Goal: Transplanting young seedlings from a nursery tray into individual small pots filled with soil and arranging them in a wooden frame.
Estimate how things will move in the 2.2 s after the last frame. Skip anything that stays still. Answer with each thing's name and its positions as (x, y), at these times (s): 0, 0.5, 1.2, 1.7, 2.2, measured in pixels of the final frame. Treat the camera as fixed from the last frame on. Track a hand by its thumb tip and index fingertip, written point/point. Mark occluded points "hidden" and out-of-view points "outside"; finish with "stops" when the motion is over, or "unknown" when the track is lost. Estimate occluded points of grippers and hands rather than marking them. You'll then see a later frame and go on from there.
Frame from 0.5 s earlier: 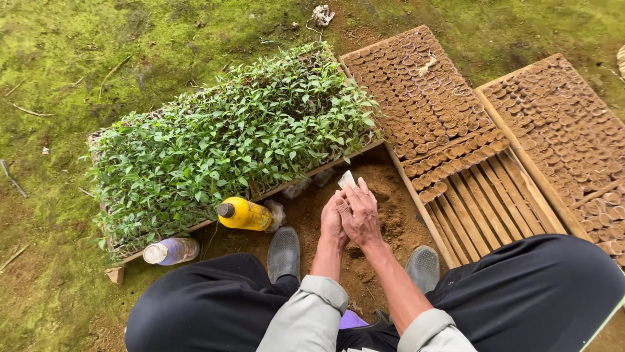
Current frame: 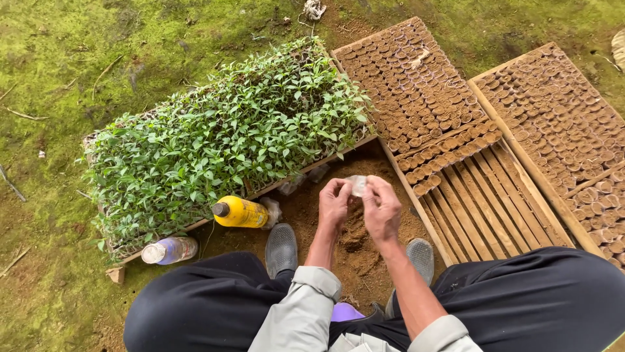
right hand: (366, 185)/(366, 176) (369, 191)/(366, 185) (375, 189)/(372, 187) (353, 192)/(349, 191) (358, 194)/(357, 192)

